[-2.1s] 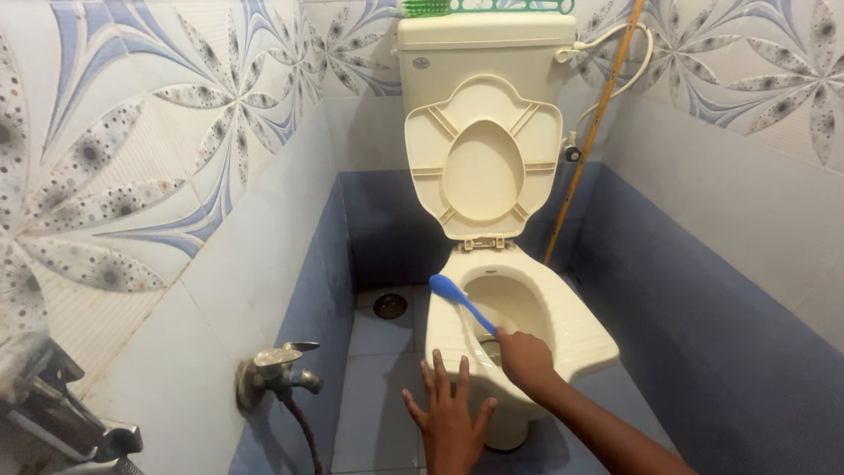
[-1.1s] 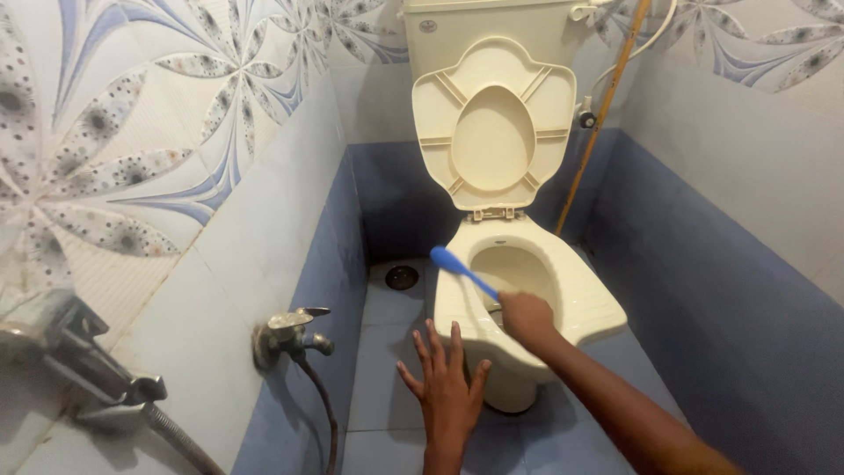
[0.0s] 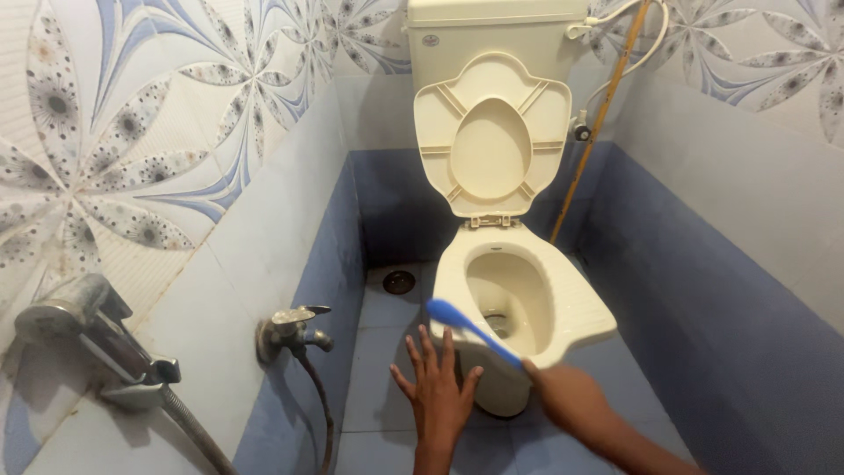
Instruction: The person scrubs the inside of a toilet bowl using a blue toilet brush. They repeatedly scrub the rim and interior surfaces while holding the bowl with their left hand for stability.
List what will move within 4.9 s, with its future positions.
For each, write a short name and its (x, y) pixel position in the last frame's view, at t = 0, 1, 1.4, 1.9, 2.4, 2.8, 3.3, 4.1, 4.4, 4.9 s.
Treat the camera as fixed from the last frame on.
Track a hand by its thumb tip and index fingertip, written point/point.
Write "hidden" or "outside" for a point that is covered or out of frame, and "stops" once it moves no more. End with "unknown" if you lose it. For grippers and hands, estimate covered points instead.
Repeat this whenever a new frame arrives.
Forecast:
blue toilet brush: (481, 335) (486, 313) (471, 310) (465, 275) (484, 322) (465, 302) (467, 279) (477, 276) (519, 293) (511, 322)
right hand: (549, 386)/(528, 361) (540, 356)/(526, 340) (519, 355)/(502, 334) (490, 307)/(487, 303) (539, 367)/(523, 344) (506, 340)/(494, 329) (504, 312)/(494, 304) (499, 307)/(500, 309) (542, 315)/(541, 313) (562, 363)/(551, 345)

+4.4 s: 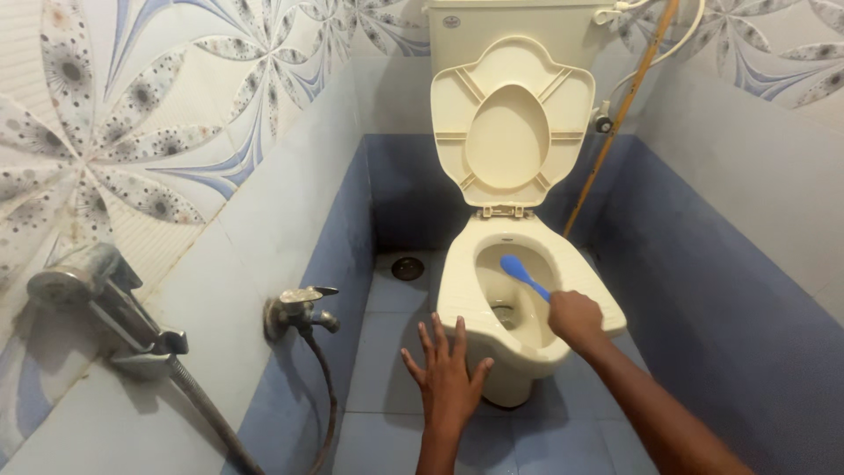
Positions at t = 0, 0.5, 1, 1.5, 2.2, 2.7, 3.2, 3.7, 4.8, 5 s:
blue toilet brush: (534, 285) (524, 314) (508, 331) (495, 311) (497, 317) (481, 257) (487, 299) (495, 336) (497, 300) (501, 322)
left hand: (490, 360)/(458, 318) (492, 359)/(459, 318) (493, 361)/(460, 319) (497, 352)/(469, 314) (478, 325)/(454, 293) (481, 326)/(457, 297) (490, 325)/(463, 294) (494, 334)/(467, 302) (484, 319)/(459, 294) (491, 322)/(464, 294)
right hand: (557, 308)/(556, 307) (575, 358)/(564, 339) (564, 384)/(552, 356) (546, 366)/(532, 344) (546, 368)/(532, 342) (500, 285)/(500, 287) (534, 343)/(522, 325) (557, 395)/(536, 366) (541, 337)/(531, 331) (555, 370)/(539, 353)

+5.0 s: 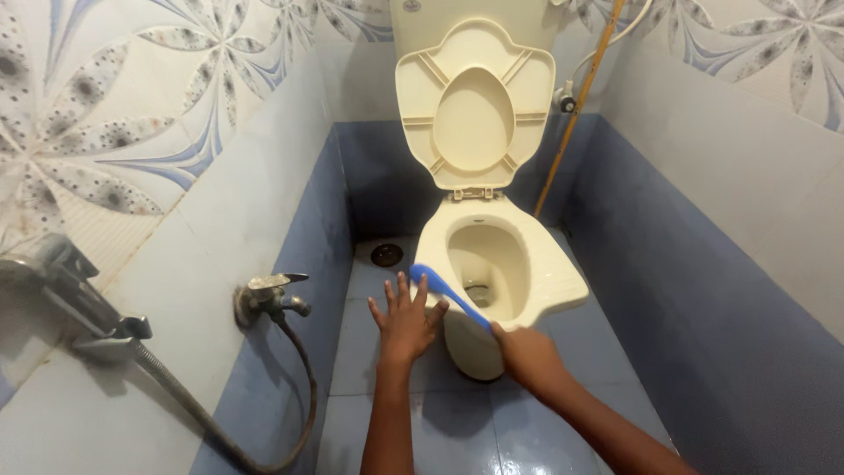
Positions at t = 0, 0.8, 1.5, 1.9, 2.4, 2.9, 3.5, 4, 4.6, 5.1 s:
blue toilet brush: (459, 301) (568, 261) (562, 258) (566, 263) (608, 307) (548, 241) (551, 244) (560, 262) (465, 228) (475, 225)
left hand: (445, 301)/(422, 276) (512, 321)/(490, 283) (513, 318)/(491, 280) (514, 312)/(492, 276) (512, 312)/(491, 276) (514, 309)/(493, 273) (517, 313)/(495, 276) (509, 308)/(486, 273) (500, 304)/(477, 269) (488, 303)/(466, 269)
right hand: (508, 343)/(495, 328) (599, 292)/(596, 293) (589, 294)/(586, 289) (595, 295)/(599, 303) (647, 368)/(646, 345) (572, 273)/(569, 272) (572, 274)/(573, 278) (583, 291)/(586, 296) (490, 249)/(488, 248) (503, 241)/(501, 242)

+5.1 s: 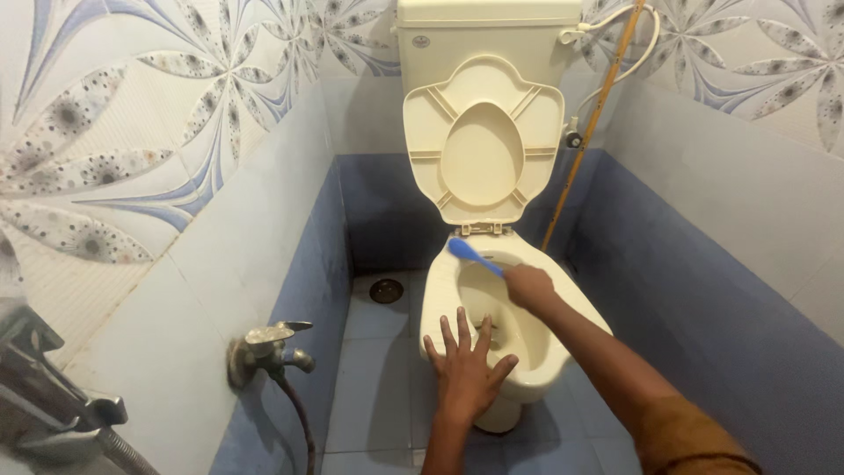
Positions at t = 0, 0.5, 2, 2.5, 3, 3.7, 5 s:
blue toilet brush: (485, 264) (479, 262) (498, 266) (467, 273) (487, 295) (490, 320) (481, 341)
left hand: (516, 358)/(486, 317) (507, 359)/(478, 317) (488, 359)/(457, 318) (501, 355)/(471, 315) (500, 353)/(466, 315) (462, 346)/(425, 311) (435, 326)/(412, 287)
right hand: (516, 282)/(514, 283) (508, 284)/(503, 281) (519, 294)/(521, 300) (495, 298)/(492, 297) (507, 318)/(504, 320) (523, 347)/(521, 340) (520, 379)/(515, 369)

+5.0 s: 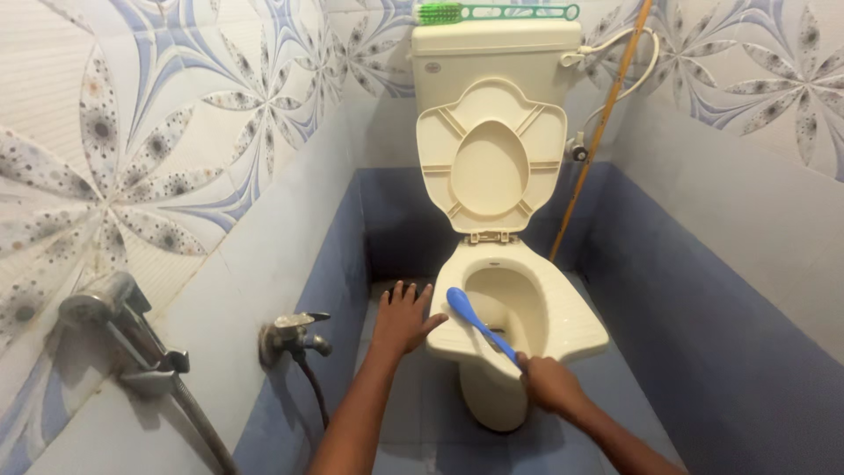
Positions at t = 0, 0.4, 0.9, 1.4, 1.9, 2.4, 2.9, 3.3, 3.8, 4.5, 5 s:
blue toilet brush: (491, 334) (453, 319) (450, 352) (450, 332) (446, 315) (437, 311) (447, 312) (446, 353) (443, 300) (426, 307) (457, 358)
left hand: (447, 316)/(428, 283) (456, 327)/(458, 364) (444, 384)/(443, 402) (433, 364)/(429, 366) (437, 367)/(434, 366) (433, 356)/(430, 361) (440, 343)/(436, 360) (430, 391)/(429, 406) (435, 332)/(432, 343) (418, 334)/(415, 346) (446, 393)/(452, 405)
right hand: (525, 369)/(522, 361) (465, 332)/(455, 338) (517, 365)/(519, 356) (556, 360)/(546, 359) (555, 350)/(544, 355) (573, 359)/(560, 362) (556, 346)/(542, 352) (570, 361)/(553, 366) (578, 367)/(561, 371) (577, 362)/(560, 368) (520, 382)/(508, 387)

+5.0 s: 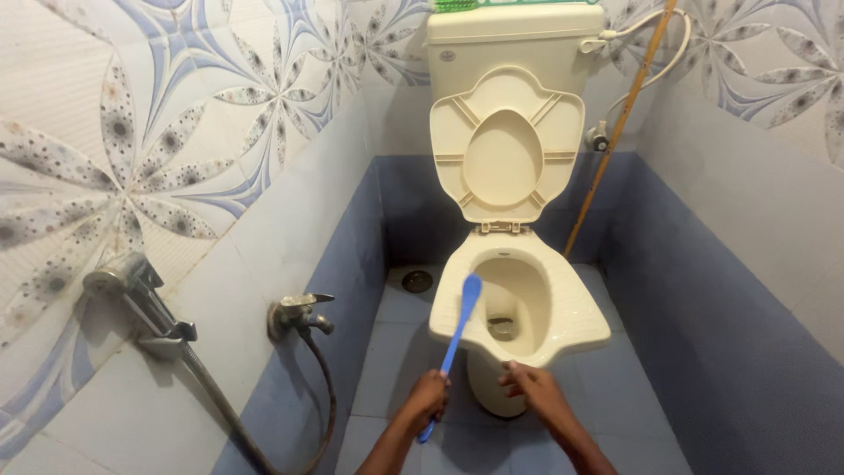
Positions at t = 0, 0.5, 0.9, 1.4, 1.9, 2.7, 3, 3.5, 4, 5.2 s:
blue toilet brush: (456, 339) (486, 338) (527, 352) (592, 321) (608, 347) (625, 351) (590, 289) (588, 295) (612, 351) (594, 295)
left hand: (444, 371)/(449, 383) (502, 373)/(509, 382) (541, 405)/(527, 382) (512, 366)/(491, 320) (508, 366)/(489, 318) (521, 373)/(499, 322) (514, 378)/(493, 325) (514, 390)/(489, 331) (536, 391)/(517, 336) (535, 388)/(514, 333)
right hand: (514, 366)/(503, 370) (498, 395)/(499, 391) (571, 413)/(568, 427) (631, 350)/(637, 370) (655, 391)/(660, 408) (674, 406)/(668, 393) (618, 327)/(615, 327) (619, 331)/(617, 330) (655, 404)/(650, 390) (624, 337)/(619, 335)

